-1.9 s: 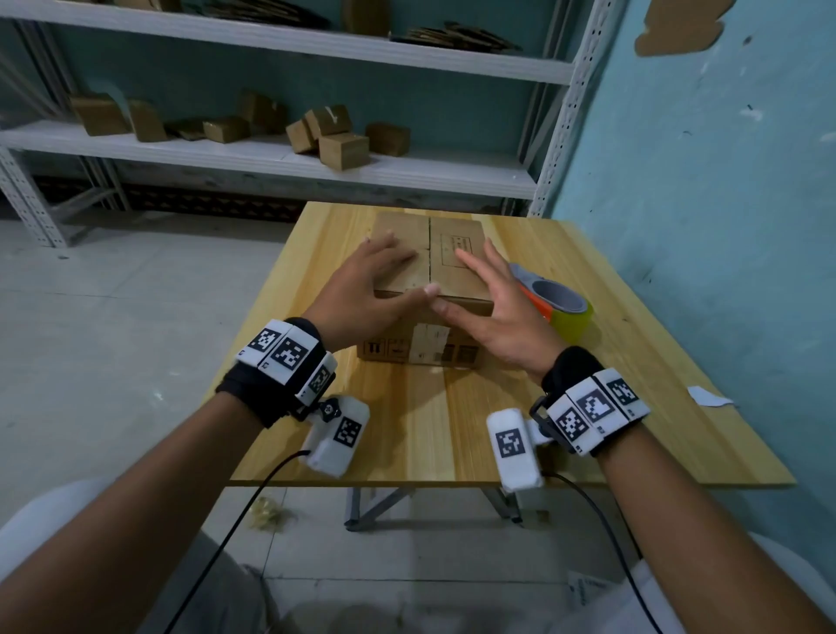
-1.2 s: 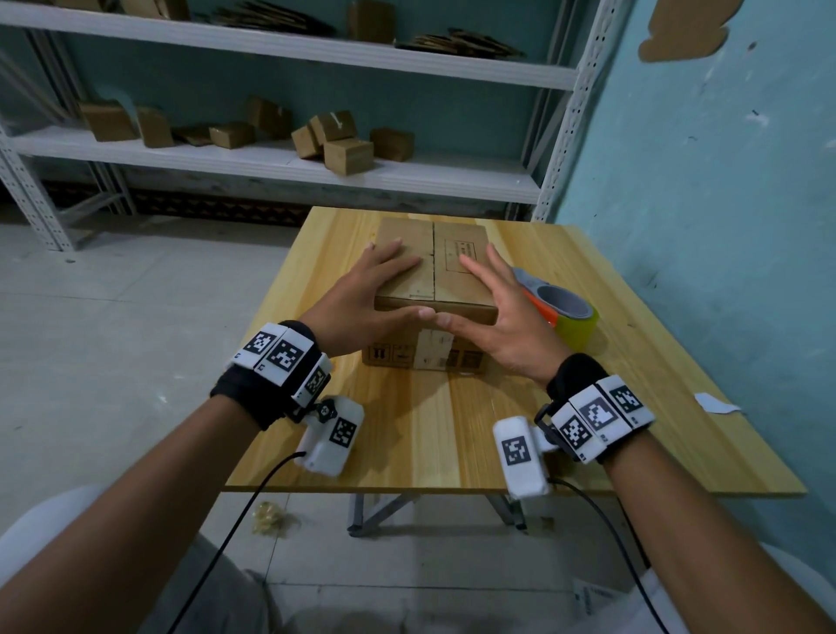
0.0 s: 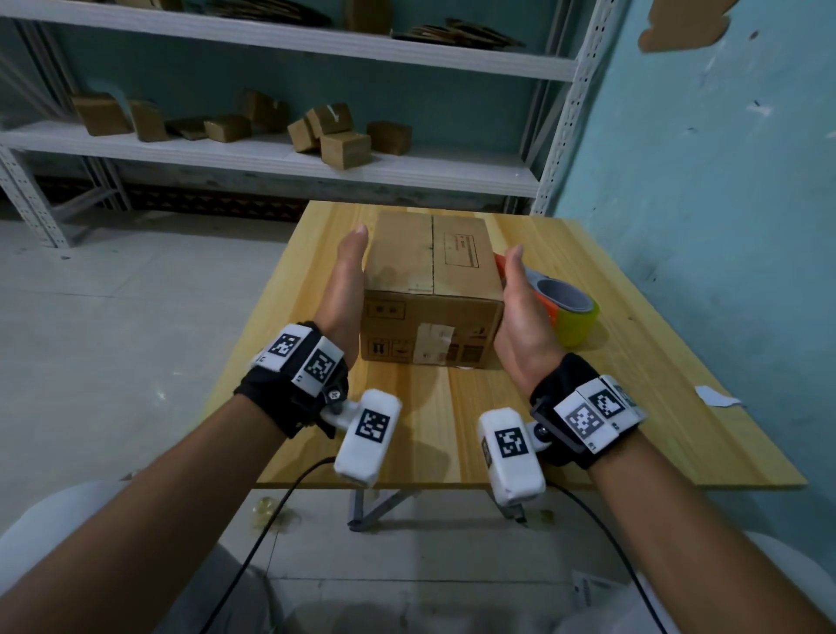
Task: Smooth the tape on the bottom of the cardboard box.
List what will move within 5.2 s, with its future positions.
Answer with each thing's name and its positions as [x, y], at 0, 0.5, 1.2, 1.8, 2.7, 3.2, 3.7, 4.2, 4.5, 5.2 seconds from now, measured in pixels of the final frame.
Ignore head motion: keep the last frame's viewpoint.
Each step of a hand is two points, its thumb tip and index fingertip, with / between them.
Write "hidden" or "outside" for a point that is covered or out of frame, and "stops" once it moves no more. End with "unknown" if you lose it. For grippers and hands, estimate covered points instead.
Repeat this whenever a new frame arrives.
brown cardboard box: [431, 288] [433, 288] [413, 306] [430, 332] [440, 348] stops
left hand: [374, 235]/[403, 244] [365, 248]/[362, 238] [373, 256]/[362, 232] [417, 288]/[408, 237] [433, 280]/[428, 247] [432, 254]/[427, 252] [430, 250]/[430, 258] [426, 241]/[429, 257] [420, 222]/[425, 224] [427, 267]/[437, 237]
right hand: [507, 240]/[483, 250] [508, 253]/[489, 256] [471, 257]/[477, 253] [445, 305]/[472, 236] [443, 286]/[448, 249] [442, 267]/[446, 253] [448, 257]/[442, 258] [452, 245]/[444, 258] [459, 250]/[450, 234] [444, 277]/[443, 236]

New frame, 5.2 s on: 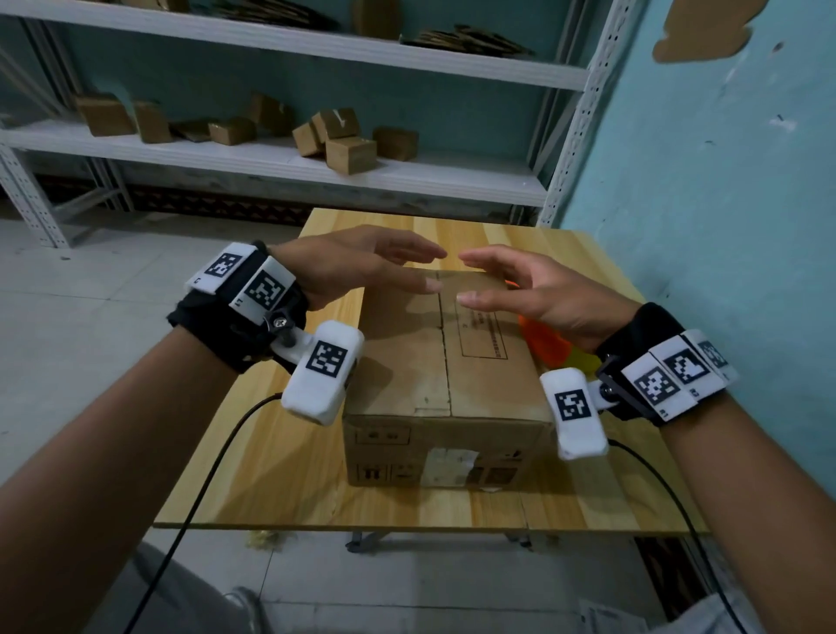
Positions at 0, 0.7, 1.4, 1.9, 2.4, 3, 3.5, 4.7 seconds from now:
brown cardboard box: [445, 379] [448, 380] [450, 400] [445, 399] [446, 394] [436, 337] [426, 309] [439, 317]
left hand: [439, 291]/[450, 256] [443, 335]/[433, 263] [432, 297]/[434, 284] [412, 284]/[423, 286] [393, 274]/[387, 293] [375, 267]/[342, 259] [324, 253]/[332, 236] [429, 294]/[410, 256]
right hand: [458, 303]/[455, 255] [455, 348]/[449, 263] [460, 298]/[452, 289] [484, 287]/[463, 280] [511, 293]/[476, 323] [555, 260]/[531, 268] [507, 292]/[511, 282] [451, 333]/[474, 262]

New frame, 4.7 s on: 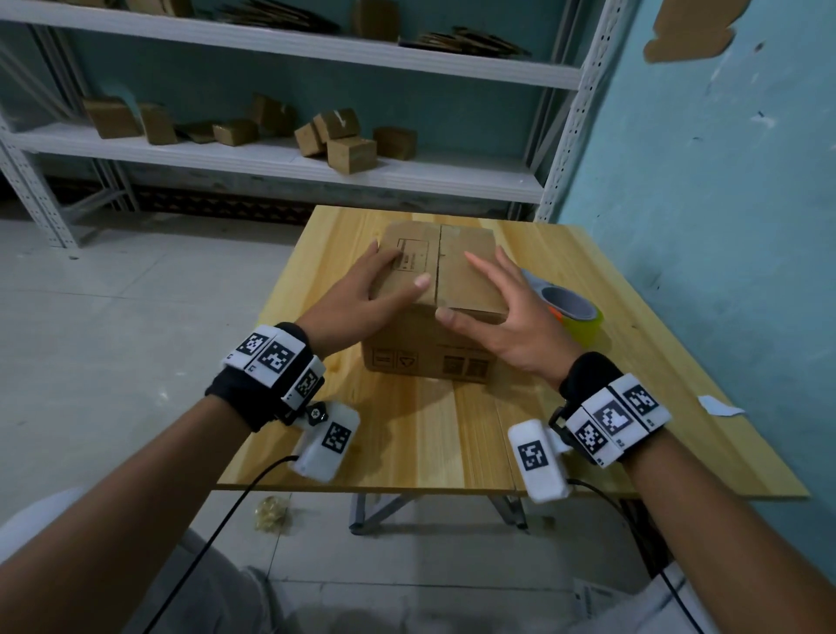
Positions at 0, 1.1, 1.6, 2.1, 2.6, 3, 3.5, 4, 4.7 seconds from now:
left hand: [424, 278]/[407, 245] [424, 328]/[404, 243] [413, 322]/[379, 236] [416, 314]/[403, 253] [417, 318]/[406, 254] [415, 321]/[404, 256] [417, 337]/[400, 254] [430, 286]/[386, 243] [403, 277]/[372, 252]
right hand: [444, 313]/[466, 251] [447, 329]/[482, 253] [455, 334]/[493, 247] [472, 320]/[475, 268] [469, 324]/[476, 266] [468, 329]/[476, 267] [463, 336]/[475, 269] [448, 292]/[471, 259] [483, 277]/[499, 255]

